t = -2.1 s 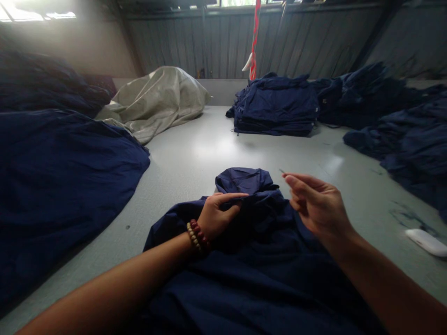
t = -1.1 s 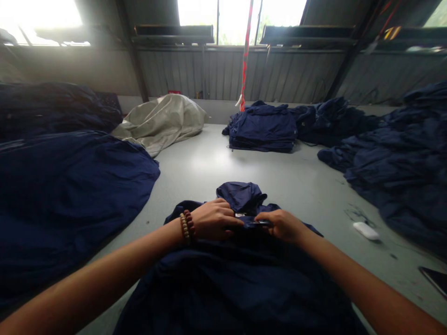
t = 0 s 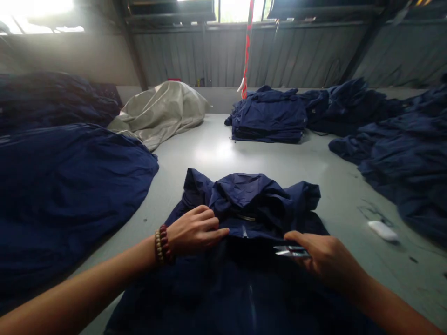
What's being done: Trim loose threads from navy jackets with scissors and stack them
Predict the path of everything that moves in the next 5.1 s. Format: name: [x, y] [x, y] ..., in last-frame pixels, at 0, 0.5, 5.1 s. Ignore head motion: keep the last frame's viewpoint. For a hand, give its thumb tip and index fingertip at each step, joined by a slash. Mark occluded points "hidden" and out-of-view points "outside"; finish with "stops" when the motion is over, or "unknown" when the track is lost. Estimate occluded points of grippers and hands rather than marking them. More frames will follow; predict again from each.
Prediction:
navy hooded jacket: [248, 270] [248, 294] [266, 329]
small thread scissors: [292, 251] [311, 271] [367, 255]
left hand: [219, 237]/[229, 232] [217, 239]/[222, 234] [213, 238]/[222, 226]
right hand: [291, 249]/[286, 244] [293, 258]/[281, 253] [344, 246]/[331, 241]

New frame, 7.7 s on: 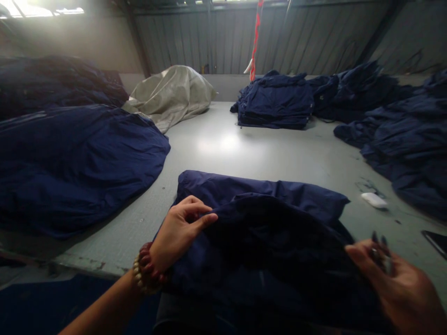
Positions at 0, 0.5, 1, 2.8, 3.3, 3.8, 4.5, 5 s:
navy hooded jacket: [265, 251] [268, 249] [275, 252] [256, 157] outside hidden hidden hidden
small thread scissors: [381, 253] [366, 257] hidden [387, 244] [387, 244] [387, 244] hidden hidden
left hand: [218, 214]/[213, 218] [210, 200]/[212, 209] [214, 198]/[216, 202] [224, 115]/[224, 120] unknown
right hand: [344, 242]/[359, 260] [337, 248]/[340, 251] unknown

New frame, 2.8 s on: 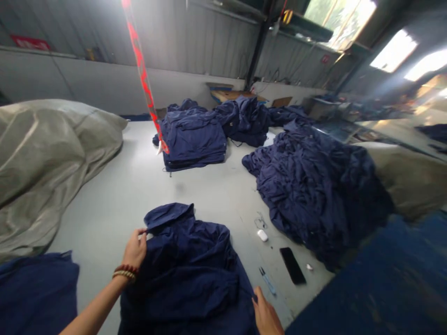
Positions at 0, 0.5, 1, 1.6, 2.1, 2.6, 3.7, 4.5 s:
navy hooded jacket: [189, 284] [295, 281] [415, 193] [379, 178] [381, 152] [330, 151] [326, 160] [321, 159]
right hand: [253, 297]/[250, 294] [381, 259]/[378, 259] outside [398, 157]/[398, 150] [360, 125]/[339, 122] [329, 105]/[327, 104] [319, 149]/[311, 137] [317, 140]/[310, 137]

